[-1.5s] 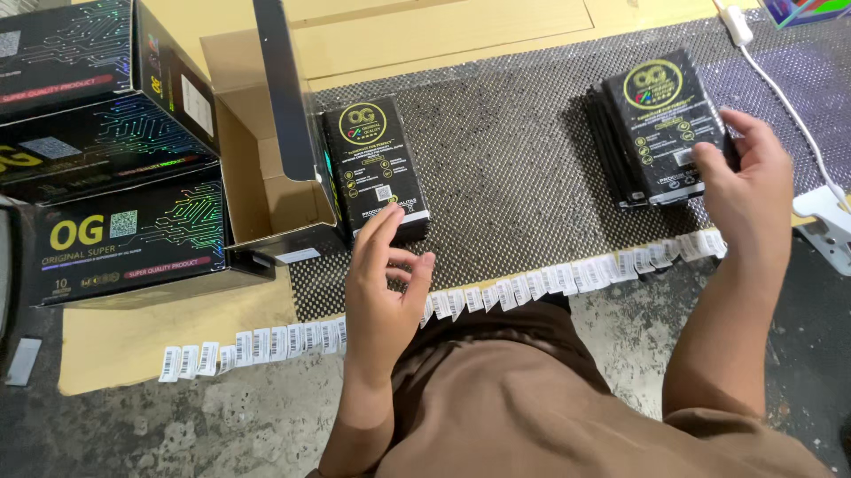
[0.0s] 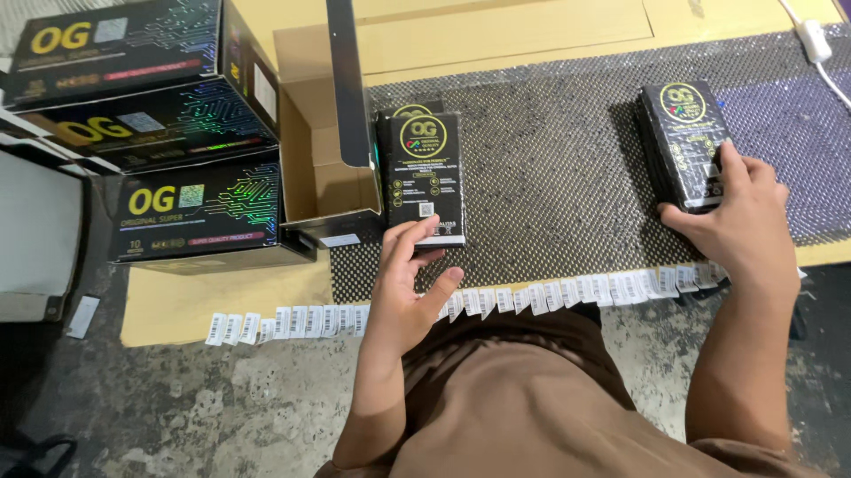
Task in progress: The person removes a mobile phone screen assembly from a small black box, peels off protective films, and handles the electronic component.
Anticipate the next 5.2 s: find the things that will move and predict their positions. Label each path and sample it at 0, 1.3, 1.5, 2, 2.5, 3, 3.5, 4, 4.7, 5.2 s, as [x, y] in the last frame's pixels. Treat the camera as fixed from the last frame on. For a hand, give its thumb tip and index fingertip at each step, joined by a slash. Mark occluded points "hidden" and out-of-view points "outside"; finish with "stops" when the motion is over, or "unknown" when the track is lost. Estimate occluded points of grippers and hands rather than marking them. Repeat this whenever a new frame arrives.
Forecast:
black OG screen package: [425, 178] [516, 264] [512, 268] [498, 264] [496, 270] [506, 280] [514, 276] [536, 246] [547, 221] [554, 213]
phone screen assembly with orange flex cable: hidden hidden hidden hidden hidden hidden [611, 278] [755, 237] [743, 250] [651, 269]
left hand: [458, 269]/[438, 220] [445, 284]/[439, 259] [451, 286]/[445, 244] [478, 317]/[442, 214] [473, 314]/[449, 227] [488, 328]/[474, 242] [490, 321]/[476, 239] [525, 289]/[487, 204] [553, 260]/[552, 242] [544, 248]/[576, 232]
right hand: [663, 208]/[724, 143] [629, 261]/[616, 226] [600, 262]/[617, 235] [588, 252]/[586, 252] [559, 268]/[550, 258] [547, 281]/[542, 284] [588, 282]/[584, 276] [809, 260]/[754, 240] [805, 271]/[778, 266] [747, 232]/[725, 288]

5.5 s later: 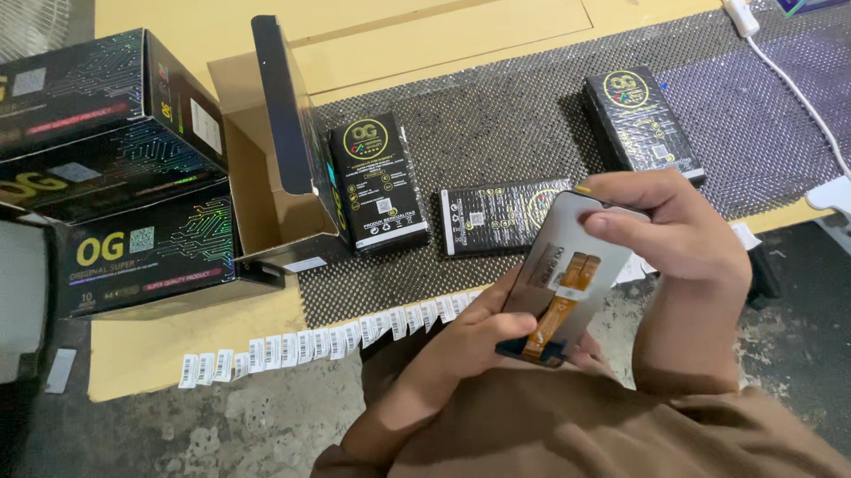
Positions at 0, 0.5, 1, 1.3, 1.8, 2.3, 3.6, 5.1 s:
phone screen assembly with orange flex cable: [569, 276] [441, 226] [431, 210] [447, 224] [447, 222] [444, 219] [430, 219] [415, 174]
left hand: [538, 320]/[578, 273] [454, 328]/[467, 239] [470, 316]/[446, 210] [439, 255]/[452, 200] [443, 243]/[428, 206] [444, 246]/[431, 202] [420, 242]/[409, 193] [409, 198]/[440, 160]
right hand: [586, 229]/[604, 251] [512, 291]/[493, 258] [472, 310]/[468, 309] [464, 314]/[466, 326] [461, 312]/[461, 306] [455, 313]/[454, 309] [452, 312]/[465, 333] [499, 372]/[492, 373]

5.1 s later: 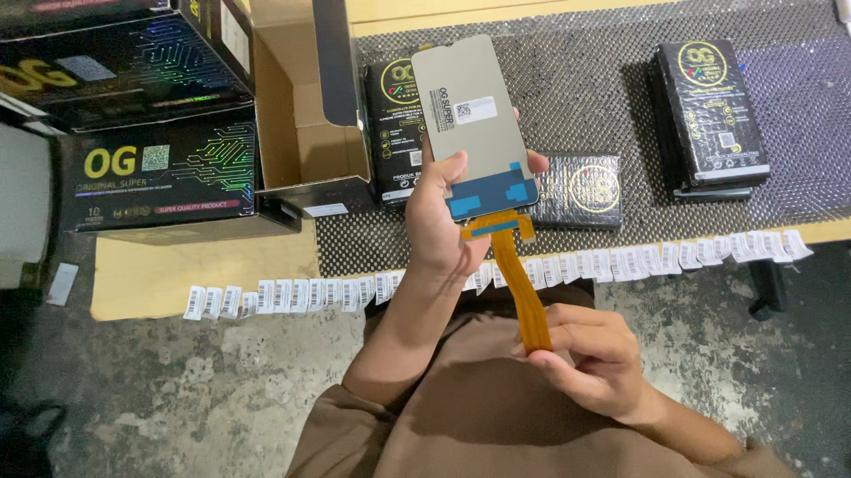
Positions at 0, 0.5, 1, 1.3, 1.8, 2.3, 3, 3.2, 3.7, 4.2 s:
phone screen assembly with orange flex cable: [473, 129] [478, 132] [535, 202] [523, 207] [514, 223] [517, 223] [524, 223] [524, 223] [538, 222] [534, 221]
left hand: [462, 155]/[502, 117] [470, 162]/[495, 114] [541, 337]/[551, 204] [541, 327]/[538, 221] [546, 346]/[594, 317] [547, 344]/[595, 314] [549, 347]/[600, 318] [549, 344]/[598, 321] [536, 321]/[575, 276] [542, 320]/[540, 217]
right hand: [533, 356]/[523, 355] [555, 367]/[539, 365] [589, 311]/[584, 273] [560, 327]/[569, 279] [560, 335]/[575, 228] [559, 330]/[569, 228] [561, 333]/[577, 229] [562, 334]/[576, 227] [580, 293]/[628, 174] [597, 245]/[618, 180]

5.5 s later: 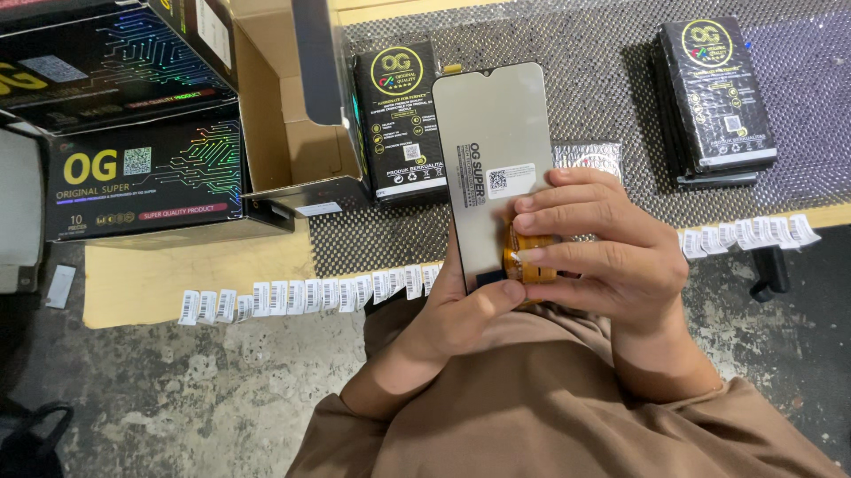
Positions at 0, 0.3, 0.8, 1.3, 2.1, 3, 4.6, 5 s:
phone screen assembly with orange flex cable: [497, 178] [498, 177] [474, 180] [565, 159] [551, 194] [478, 135] [494, 144] [498, 147]
clear protective film with OG logo: hidden hidden hidden [565, 159] [551, 194] [492, 315] [496, 346] [520, 265]
left hand: [515, 286]/[502, 206] [515, 286]/[503, 204] [518, 266]/[495, 179] [518, 265]/[483, 180] [523, 290]/[539, 277] [496, 251]/[496, 227] [482, 252]/[483, 211] [473, 250]/[491, 225]
right hand: [523, 293]/[530, 256] [523, 291]/[533, 257] [575, 261]/[579, 183] [567, 210]/[554, 177] [618, 77]/[632, 87] [507, 392]/[515, 405] [634, 390]/[667, 429] [722, 369]/[720, 377]

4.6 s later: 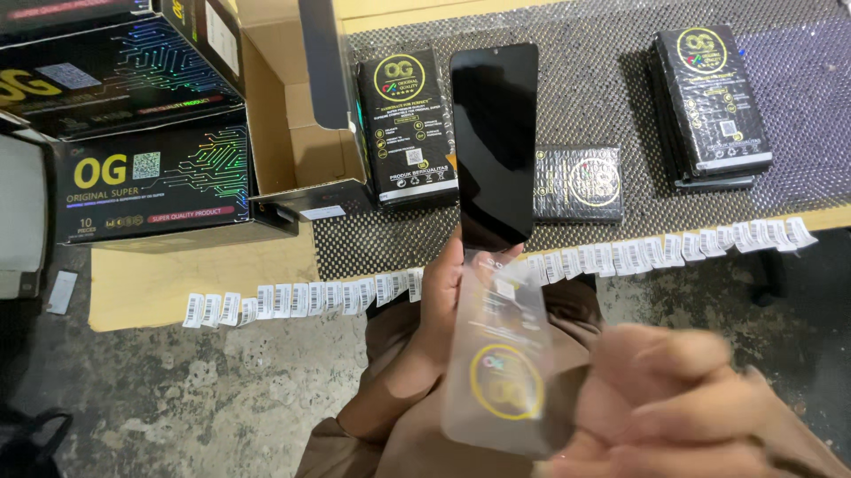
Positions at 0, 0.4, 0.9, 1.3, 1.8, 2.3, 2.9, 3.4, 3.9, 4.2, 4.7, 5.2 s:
phone screen assembly with orange flex cable: [496, 149] [500, 151] [502, 152] [477, 126] [473, 128] [495, 140] [500, 150] [493, 155] [494, 151] [498, 151] [529, 167] [530, 172]
clear protective film with OG logo: [500, 348] [523, 268] [507, 279] [498, 272] [499, 295] [565, 287] [585, 266] [573, 271] [580, 305] [574, 310] [581, 214] [530, 172]
left hand: [484, 255]/[485, 215] [475, 253]/[493, 228] [469, 259]/[482, 225] [461, 248]/[471, 214] [472, 251]/[465, 206] [483, 251]/[473, 215] [501, 262]/[480, 224] [491, 255]/[482, 209] [493, 253]/[487, 213] [498, 260]/[491, 215] [504, 269]/[505, 238] [504, 273]/[504, 236]
right hand: [638, 389]/[670, 428] [724, 368]/[723, 376] [656, 253]/[577, 231] [539, 346]/[510, 309] [553, 356]/[544, 362] [647, 308]/[628, 308] [683, 255]/[666, 261] [685, 279]/[662, 282] [706, 332]/[679, 316] [702, 344]/[667, 331] [683, 202]/[662, 197] [629, 272]/[604, 257]

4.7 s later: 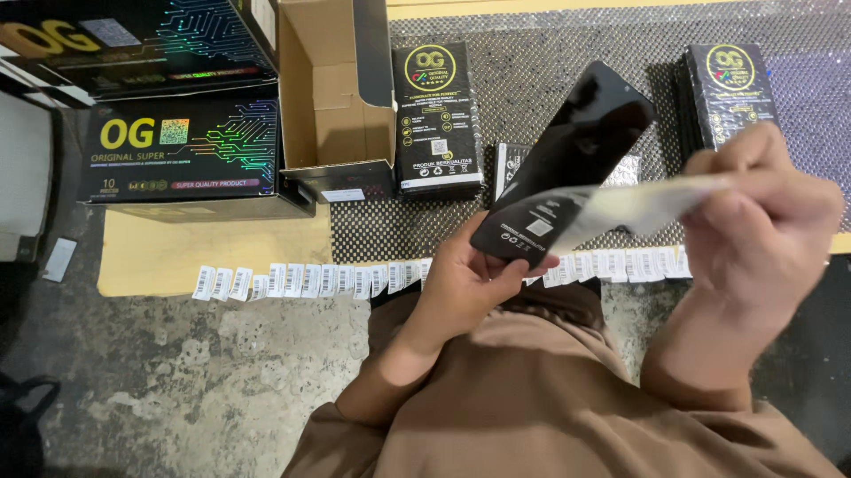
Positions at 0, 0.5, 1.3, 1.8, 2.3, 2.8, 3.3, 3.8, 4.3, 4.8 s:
phone screen assembly with orange flex cable: [562, 162] [562, 167] [596, 184] [576, 171] [584, 176] [552, 163] [535, 154] [556, 162] stops
clear protective film with OG logo: [612, 212] [562, 167] [596, 184] [576, 171] [584, 176] [552, 163] [535, 154] [556, 162] stops
left hand: [528, 262]/[531, 232] [528, 266]/[530, 229] [549, 281]/[549, 248] [530, 266]/[546, 241] [533, 267]/[550, 242] [521, 262]/[532, 232] [528, 264]/[529, 243] [536, 263]/[540, 243] [528, 258]/[537, 243] [530, 259]/[537, 245]
right hand: [719, 206]/[696, 201] [657, 272]/[630, 257] [697, 134]/[688, 112] [662, 204]/[668, 182] [617, 223]/[608, 171] [690, 203]/[679, 216] [572, 251]/[536, 226] [562, 208]/[557, 217] [549, 238]/[548, 209] [547, 248]/[549, 211]

